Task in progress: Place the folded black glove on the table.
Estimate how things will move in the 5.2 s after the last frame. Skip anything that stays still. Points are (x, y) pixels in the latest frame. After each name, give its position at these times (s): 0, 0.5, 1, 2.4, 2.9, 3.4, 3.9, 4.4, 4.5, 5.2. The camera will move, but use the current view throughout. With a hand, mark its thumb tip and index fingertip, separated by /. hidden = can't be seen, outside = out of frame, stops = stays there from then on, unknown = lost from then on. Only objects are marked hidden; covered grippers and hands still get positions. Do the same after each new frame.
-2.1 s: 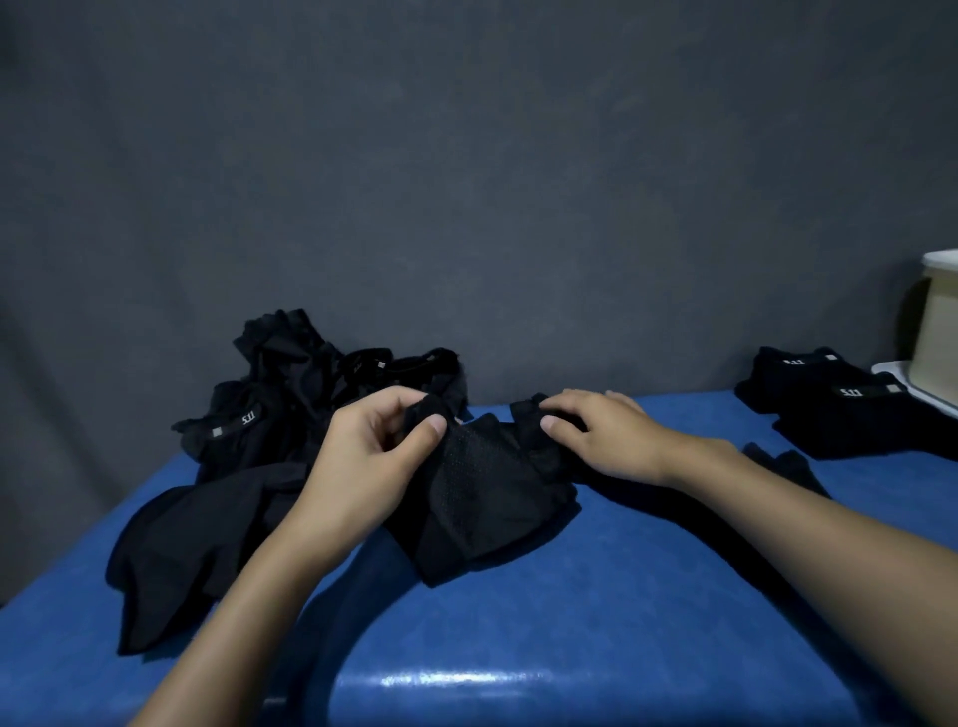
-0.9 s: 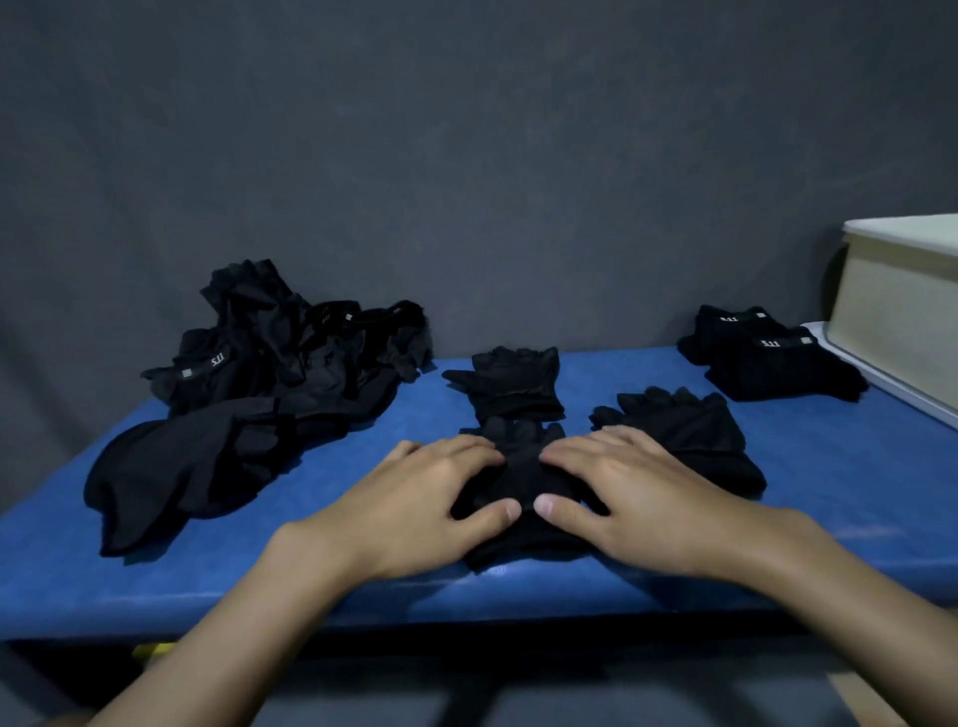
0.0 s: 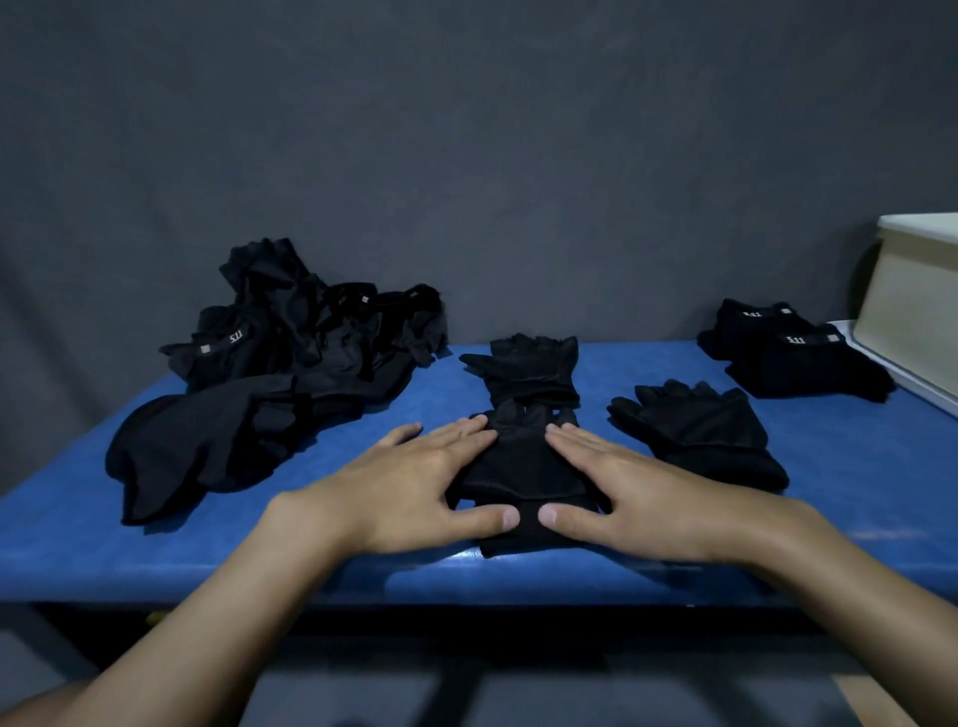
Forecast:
black fingerless glove: (524, 472) (520, 471) (540, 502) stops
black fingerless 5.11 glove: (202, 441) (202, 441) (202, 441) (286, 326) (488, 328) (694, 346) (698, 403) (701, 411) stops
left hand: (513, 515)/(499, 421) (507, 502)/(492, 413) (364, 378)/(372, 356) (250, 354)/(233, 271) (451, 255)/(465, 268) (650, 325)/(619, 264) (656, 379)/(663, 379) (682, 408)/(679, 383) (685, 409)/(672, 380) (654, 384)/(661, 372)
right hand: (538, 513)/(539, 419) (540, 485)/(534, 412) (421, 423)/(415, 390) (297, 244)/(288, 243) (534, 285)/(561, 272) (721, 340)/(715, 291) (712, 403)/(712, 365) (726, 396)/(725, 383) (736, 404)/(736, 406) (735, 422)/(721, 410)

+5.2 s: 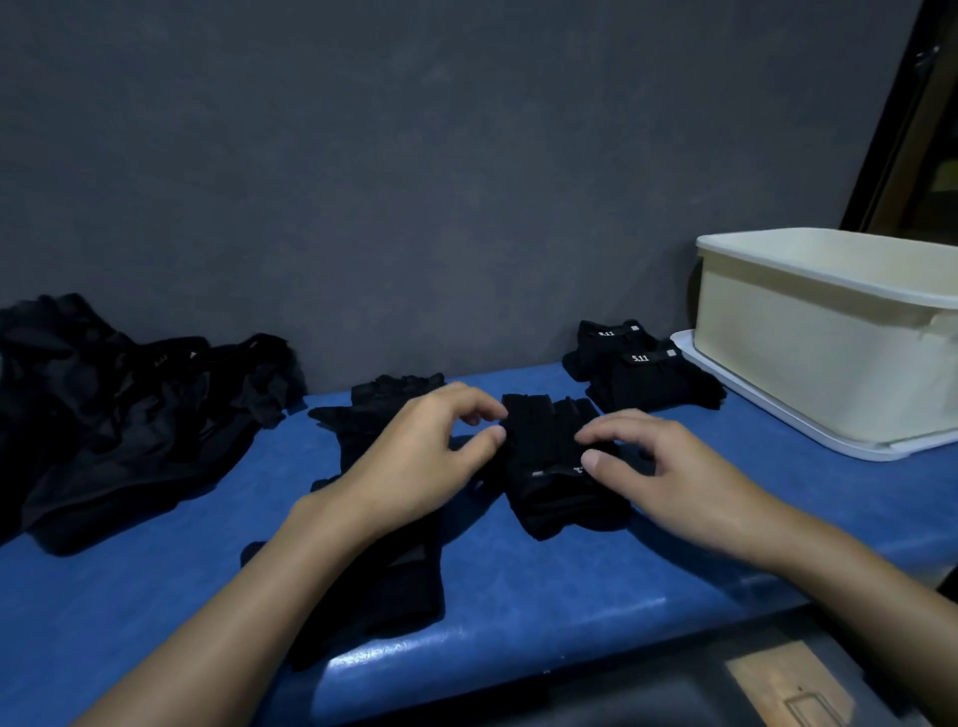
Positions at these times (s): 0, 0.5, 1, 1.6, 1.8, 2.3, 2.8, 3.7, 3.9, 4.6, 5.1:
black fingerless glove: (569, 514) (569, 514) (569, 514) (569, 514) (569, 514) (569, 514) (569, 514) (568, 509) (572, 462) (563, 452) (567, 453)
black fingerless 5.11 glove: (548, 450) (563, 449) (557, 459) (570, 452) (575, 447) (576, 455) (563, 461) (565, 456) (576, 480) (562, 434) (566, 438)
left hand: (500, 427)/(508, 412) (540, 445)/(536, 407) (550, 480)/(538, 416) (552, 489)/(549, 469) (550, 476)/(553, 466) (547, 462)/(544, 426) (548, 492)/(538, 426) (544, 545)/(560, 467) (542, 502)/(554, 457) (537, 449)/(523, 392) (536, 450)/(526, 429)
right hand: (579, 458)/(568, 445) (578, 419)/(564, 402) (569, 462)/(560, 418) (617, 480)/(604, 475) (618, 458)/(610, 459) (623, 496)/(623, 503) (578, 487)/(561, 436) (616, 507)/(587, 479) (607, 461)/(587, 448) (576, 405)/(573, 400) (575, 481)/(568, 390)

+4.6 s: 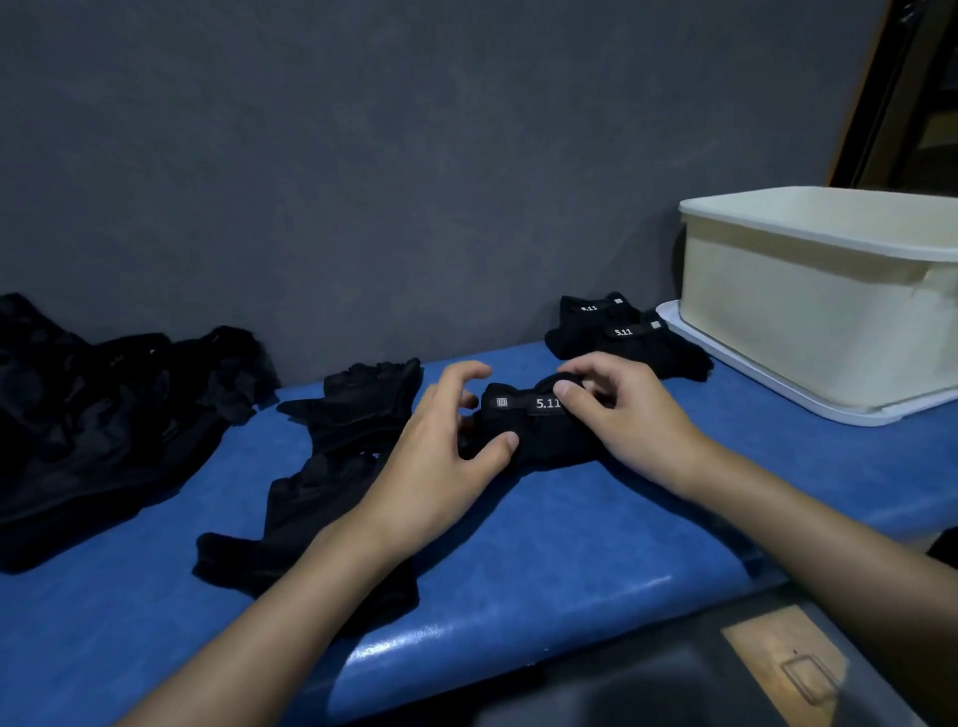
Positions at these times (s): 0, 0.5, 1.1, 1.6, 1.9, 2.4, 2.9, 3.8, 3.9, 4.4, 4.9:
black fingerless glove: (542, 435) (545, 436) (659, 433) (691, 407) (679, 401) (684, 398) (684, 398) (662, 397) stops
black fingerless 5.11 glove: (539, 417) (542, 420) (653, 419) (686, 393) (675, 388) (682, 385) (684, 384) (652, 385) stops
black fingerless 5.11 glove: (87, 477) (87, 477) (87, 477) (87, 477) (87, 477) (87, 477) (87, 477) (87, 477) (87, 477) (34, 476) (11, 398)
left hand: (514, 434)/(497, 374) (513, 434)/(503, 413) (640, 456)/(624, 410) (682, 415)/(658, 373) (668, 409)/(646, 363) (680, 407)/(657, 349) (660, 401)/(632, 356) (126, 408)/(122, 384) (102, 413)/(102, 387) (76, 427)/(87, 395) (39, 374)/(58, 352)
right hand: (555, 384)/(552, 380) (555, 464)/(546, 370) (678, 454)/(657, 376) (717, 436)/(706, 368) (711, 429)/(699, 361) (718, 425)/(702, 364) (703, 398)/(695, 339) (218, 414)/(209, 399) (195, 415)/(188, 401) (105, 439)/(97, 414) (130, 347)/(115, 322)

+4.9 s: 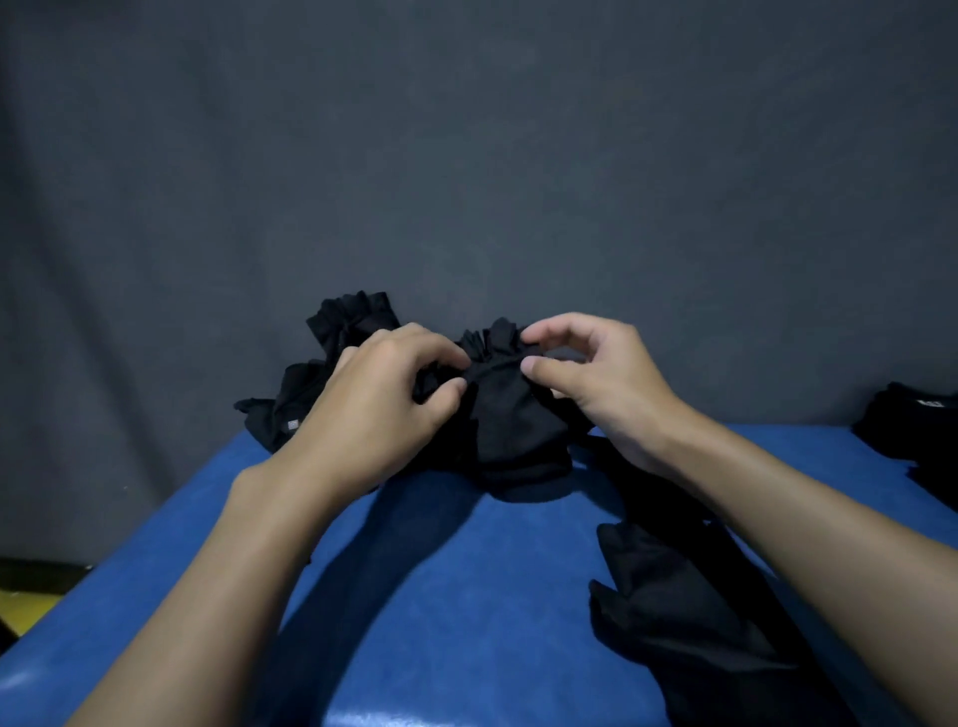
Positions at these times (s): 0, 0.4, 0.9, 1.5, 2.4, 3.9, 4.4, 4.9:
black fingerless 5.11 glove: (509, 408) (581, 394) (619, 427) (668, 453) (706, 565) (712, 610) (709, 614) (708, 618)
left hand: (461, 377)/(471, 359) (592, 388)/(571, 355) (584, 385)/(612, 391) (607, 411)/(631, 413) (608, 542)/(658, 498) (645, 558)/(664, 520) (614, 592)/(626, 572) (638, 607)/(647, 576)
right hand: (520, 364)/(521, 341) (628, 365)/(594, 329) (674, 414)/(646, 370) (725, 480)/(727, 417) (787, 617)/(801, 607) (770, 615)/(781, 608) (808, 721)/(781, 661) outside/(772, 679)

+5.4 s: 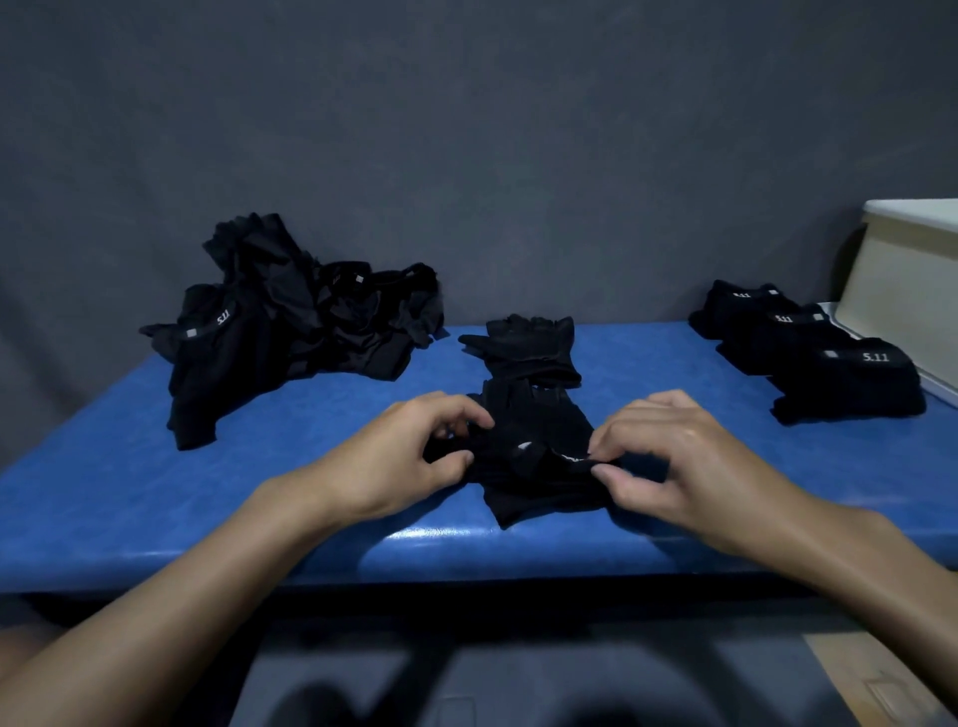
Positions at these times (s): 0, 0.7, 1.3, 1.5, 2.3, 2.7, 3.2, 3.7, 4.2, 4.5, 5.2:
black fingerless glove: (539, 498) (539, 498) (539, 498) (539, 498) (539, 498) (539, 498) (539, 498) (548, 494) (544, 421) (537, 423) (530, 416)
black fingerless 5.11 glove: (533, 435) (541, 435) (536, 438) (536, 437) (533, 437) (533, 450) (538, 441) (544, 438) (546, 442) (538, 410) (528, 398)
left hand: (474, 454)/(497, 425) (526, 482)/(529, 455) (501, 421)/(499, 397) (500, 425)/(489, 387) (512, 440)/(491, 405) (510, 457)/(500, 390) (505, 448)/(496, 387) (529, 514)/(535, 437) (527, 431)/(519, 447) (514, 381)/(488, 424) (503, 392)/(476, 373)
right hand: (589, 470)/(596, 473) (575, 474)/(556, 465) (564, 419)/(560, 400) (561, 419)/(558, 392) (552, 424)/(538, 402) (556, 458)/(538, 405) (591, 478)/(574, 473) (594, 481)/(564, 463) (590, 410)/(573, 405) (571, 413)/(562, 386) (550, 384)/(570, 371)

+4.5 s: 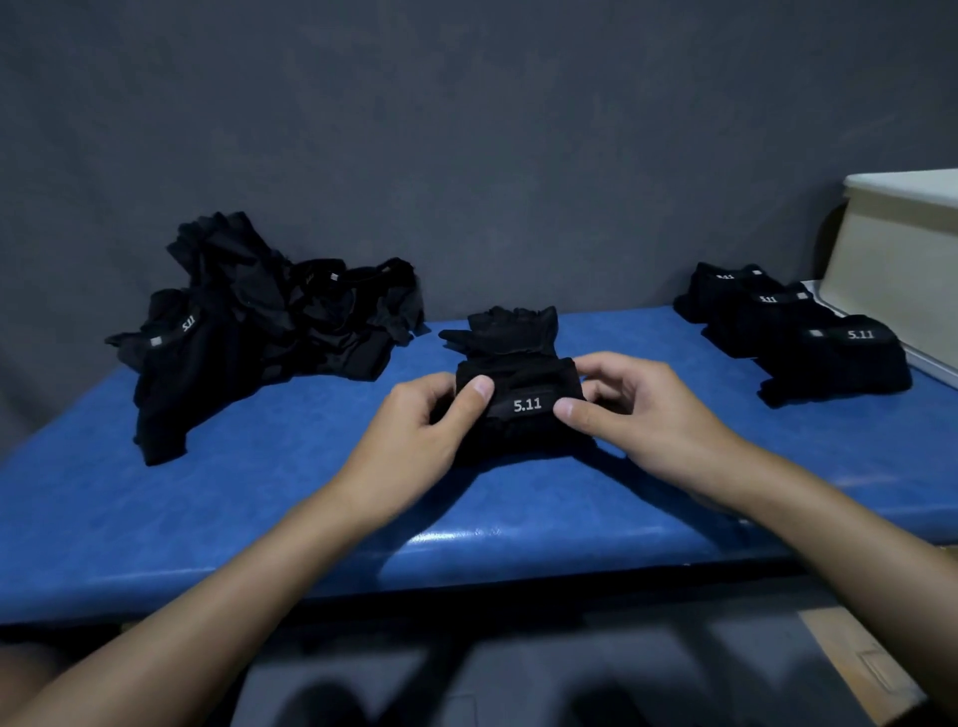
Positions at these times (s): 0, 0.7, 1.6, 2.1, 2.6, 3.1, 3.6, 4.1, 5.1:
black fingerless glove: (518, 420) (511, 412) (824, 459) (948, 433) outside outside outside outside outside
black fingerless 5.11 glove: (518, 406) (514, 400) (750, 440) (861, 423) (894, 433) (883, 412) (883, 403) (865, 380) (865, 380)
left hand: (492, 377)/(470, 422) (483, 389)/(454, 370) (801, 493)/(748, 432) (930, 466)/(886, 410) outside/(917, 417) (954, 458)/(904, 400) (947, 432)/(900, 375) (588, 357)/(570, 342) (404, 320)/(403, 308)
right hand: (553, 407)/(544, 379) (532, 377)/(553, 362) (823, 491)/(826, 397) (950, 458)/(938, 385) outside outside outside (651, 359)/(643, 312) (474, 341)/(472, 331)

